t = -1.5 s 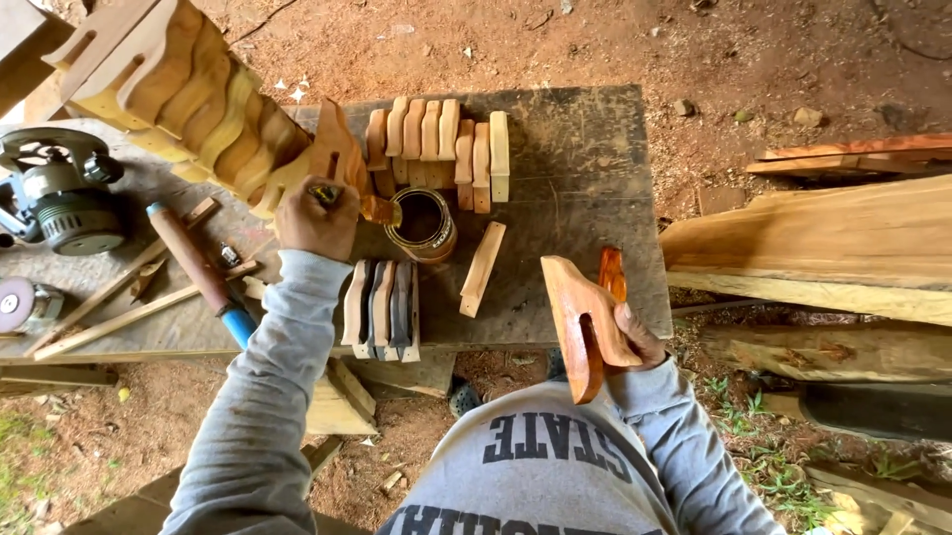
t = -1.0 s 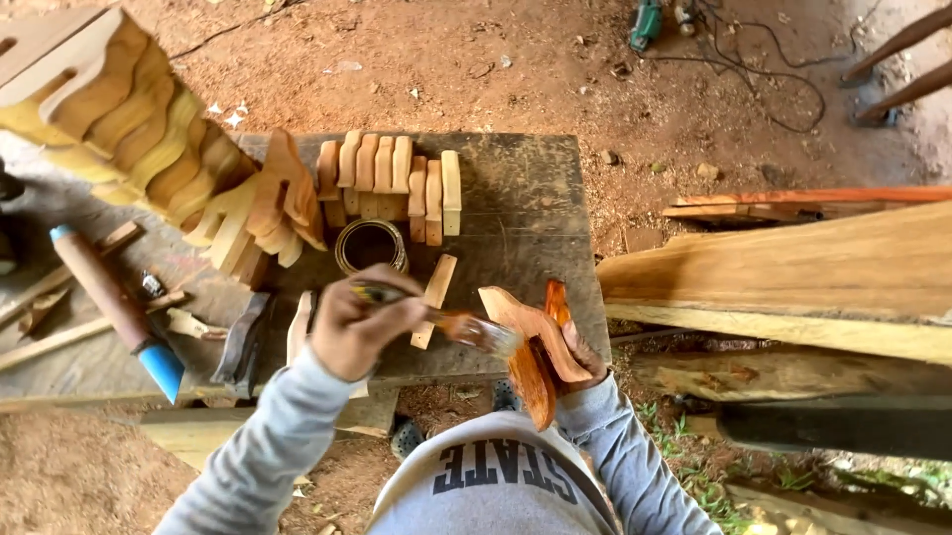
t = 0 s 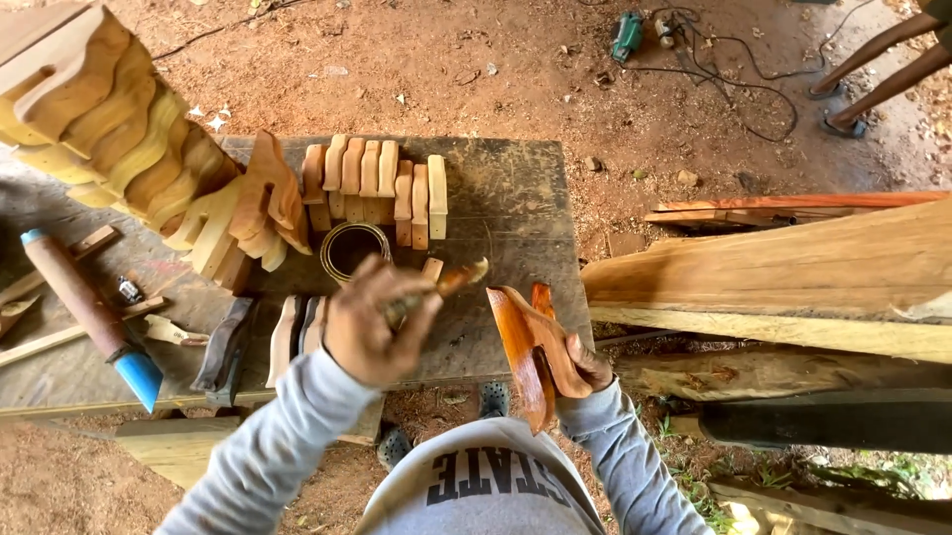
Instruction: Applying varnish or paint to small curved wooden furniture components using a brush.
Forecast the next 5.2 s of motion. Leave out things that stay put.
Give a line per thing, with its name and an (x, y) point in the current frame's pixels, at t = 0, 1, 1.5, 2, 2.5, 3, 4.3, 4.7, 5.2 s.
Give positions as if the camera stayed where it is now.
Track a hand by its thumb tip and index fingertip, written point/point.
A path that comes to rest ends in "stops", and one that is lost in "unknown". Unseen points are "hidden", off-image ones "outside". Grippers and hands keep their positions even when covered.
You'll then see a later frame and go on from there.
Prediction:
paintbrush: (434, 291) (484, 315) (458, 286) (439, 274) (457, 307) (495, 338) (487, 285) (503, 347) (492, 281)
curved slotted wooden piece: (533, 349) (520, 352) (533, 362) (538, 381) (552, 378) (536, 355) (519, 340) (515, 335) (561, 348)
left hand: (430, 294)/(433, 290) (474, 303)/(476, 303) (447, 273)/(449, 275) (432, 258)/(433, 261) (444, 304)/(447, 302) (488, 333)/(491, 329) (486, 286)/(485, 292) (497, 336)/(493, 339) (482, 276)/(484, 275)
right hand: (566, 311)/(515, 286) (527, 398)/(517, 344) (537, 416)/(527, 350) (562, 440)/(526, 360) (576, 423)/(531, 369) (548, 401)/(528, 348) (517, 381)/(538, 321) (512, 384)/(528, 327) (566, 413)/(587, 356)

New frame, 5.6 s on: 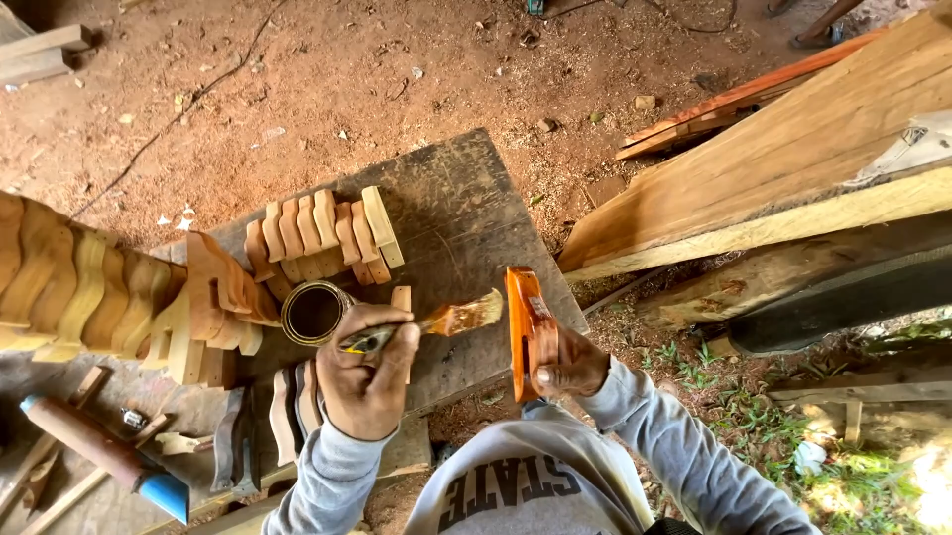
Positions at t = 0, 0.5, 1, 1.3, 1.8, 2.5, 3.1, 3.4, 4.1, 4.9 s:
paintbrush: (421, 327) (452, 322) (477, 313) (469, 306) (353, 310) (304, 304) (318, 301) (296, 297) (262, 317) (345, 334)
curved slotted wooden piece: (528, 331) (519, 318) (511, 317) (510, 316) (583, 281) (678, 350) (736, 382) (741, 328) (642, 299) (548, 317)
left hand: (414, 333)/(411, 323) (446, 327)/(442, 322) (471, 307)/(469, 308) (462, 303)/(458, 304) (348, 314)/(338, 309) (305, 299)/(298, 302) (317, 298)/(312, 294) (288, 292)/(286, 296) (249, 315)/(247, 320) (384, 314)/(386, 309)
right hand: (548, 379)/(520, 332) (526, 361)/(543, 301) (531, 351)/(532, 298) (528, 354)/(533, 300) (584, 335)/(570, 281) (697, 372)/(689, 342) (770, 372)/(787, 338) (775, 350)/(750, 345) (702, 314)/(703, 257) (608, 332)/(599, 259)

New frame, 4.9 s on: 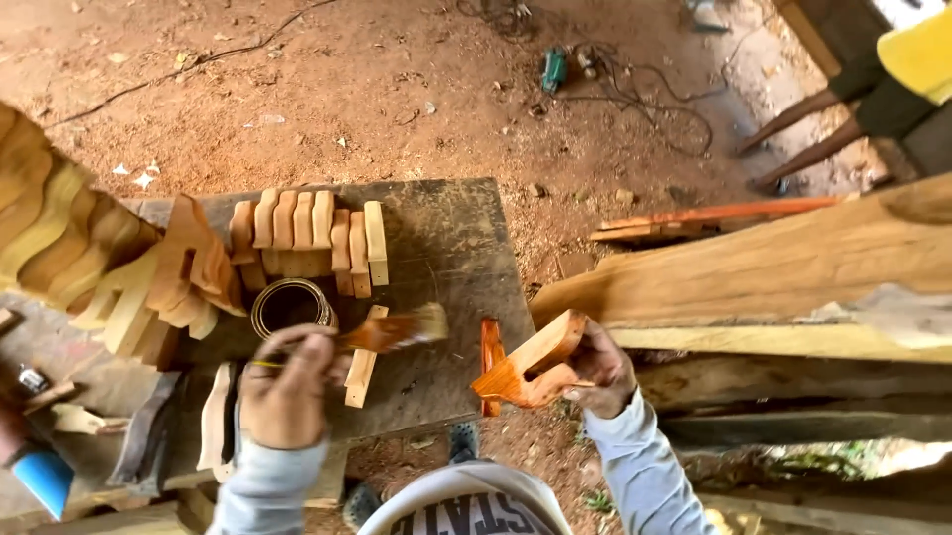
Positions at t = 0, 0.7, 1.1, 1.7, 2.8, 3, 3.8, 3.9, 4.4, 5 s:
paintbrush: (348, 340) (431, 345) (427, 357) (434, 347) (422, 374) (462, 406) (419, 344) (429, 379) (480, 441) (479, 424)
curved slotted wooden piece: (533, 367) (505, 372) (511, 362) (500, 378) (515, 374) (511, 372) (515, 383) (516, 378) (513, 358) (519, 360)
left hand: (393, 329)/(394, 324) (408, 349)/(414, 342) (414, 353)/(412, 357) (407, 335)/(411, 344) (415, 384)/(416, 372) (452, 421)/(453, 416) (421, 355)/(423, 349) (420, 390)/(424, 382) (485, 466)/(482, 460) (472, 448)/(474, 432)
right hand: (587, 394)/(591, 324) (540, 411)/(536, 321) (512, 402)/(527, 323) (512, 417)/(526, 330) (523, 417)/(543, 324) (520, 422)/(524, 325) (514, 423)/(518, 342) (508, 415)/(520, 340) (497, 392)/(525, 320) (505, 404)/(520, 316)

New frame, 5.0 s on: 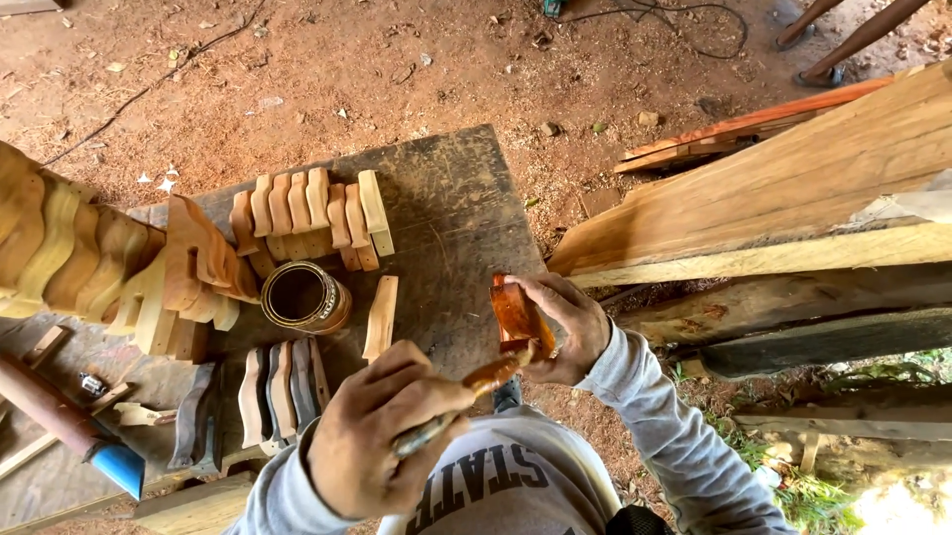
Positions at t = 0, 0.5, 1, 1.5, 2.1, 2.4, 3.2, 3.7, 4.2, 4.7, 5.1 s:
paintbrush: (466, 394) (426, 396) (469, 400) (479, 399) (395, 351) (392, 342) (439, 310) (525, 204) (500, 175) (546, 195) (534, 206)
curved slotted wooden piece: (521, 320) (527, 345) (520, 348) (520, 347) (535, 313) (553, 250) (517, 203) (509, 218) (523, 219) (532, 213) (526, 221)
left hand: (462, 417)/(458, 403) (426, 423)/(427, 408) (476, 426)/(470, 408) (481, 416)/(474, 413) (395, 366)/(379, 347) (379, 357)/(366, 338) (433, 320)/(418, 314) (521, 193)/(516, 190) (511, 177)/(502, 175) (549, 191)/(543, 184) (529, 192)/(526, 189)
right hand: (512, 364)/(516, 274) (526, 377)/(532, 302) (519, 382)/(525, 302) (514, 397)/(502, 315) (535, 343)/(549, 274) (582, 237)/(571, 231) (503, 236)/(515, 203) (510, 243)/(528, 194) (522, 244)/(542, 195) (519, 240)/(568, 159) (524, 253)/(556, 170)

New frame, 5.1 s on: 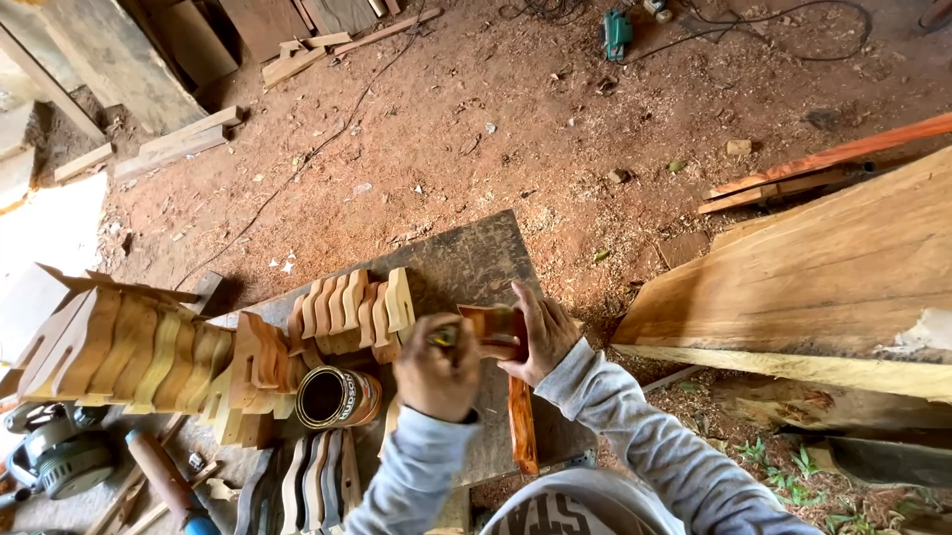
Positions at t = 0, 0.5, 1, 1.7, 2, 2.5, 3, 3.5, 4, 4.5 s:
paintbrush: (466, 339) (443, 344) (479, 375) (479, 369) (481, 372) (451, 370) (464, 376) (456, 376) (465, 380) (439, 381)
curved slotted wooden piece: (494, 330) (502, 323) (505, 324) (524, 341) (525, 349) (524, 343) (512, 320) (529, 324) (531, 320) (529, 313)
left hand: (460, 325)/(456, 322) (455, 342)/(449, 348) (475, 371)/(479, 366) (477, 377)/(474, 373) (478, 381)/(475, 379) (452, 380)/(449, 375) (453, 374)/(450, 370) (443, 378)/(443, 379) (454, 382)/(453, 382) (437, 383)/(434, 382)
right hand: (505, 356)/(514, 279) (502, 342)/(521, 275) (514, 359)/(520, 277) (519, 360)/(524, 300) (526, 352)/(518, 311) (543, 342)/(529, 334) (539, 355)/(506, 312) (558, 350)/(536, 335) (559, 351)/(537, 333) (559, 331)/(533, 300)

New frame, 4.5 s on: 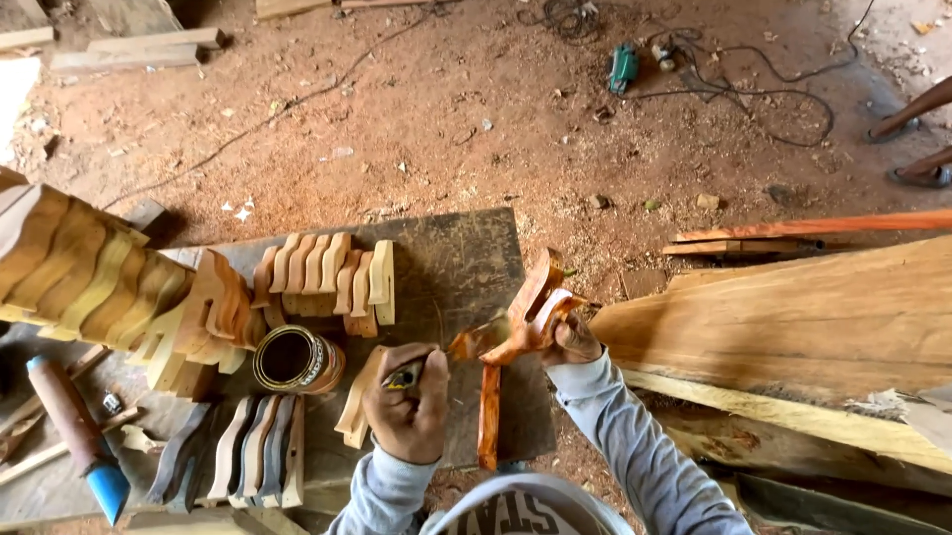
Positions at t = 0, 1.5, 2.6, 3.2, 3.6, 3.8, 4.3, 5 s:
paintbrush: (445, 357) (448, 288) (506, 273) (540, 255) (552, 258) (556, 253) (544, 254) (481, 276)
curved slotted wooden piece: (534, 309) (494, 303) (490, 283) (492, 301) (490, 308) (494, 295) (488, 298) (486, 290)
left hand: (441, 358)/(439, 356) (449, 304)/(448, 289) (500, 272)/(516, 273) (532, 266)/(532, 255) (547, 278)/(536, 264) (538, 268)/(541, 256) (537, 262)/(535, 251) (480, 274)/(480, 268)
right hand: (561, 333)/(540, 297) (483, 301)/(515, 273) (483, 315)/(527, 275) (481, 311)/(536, 283) (480, 307)/(522, 295) (479, 311)/(541, 284) (477, 312)/(537, 286) (484, 321)/(529, 288)

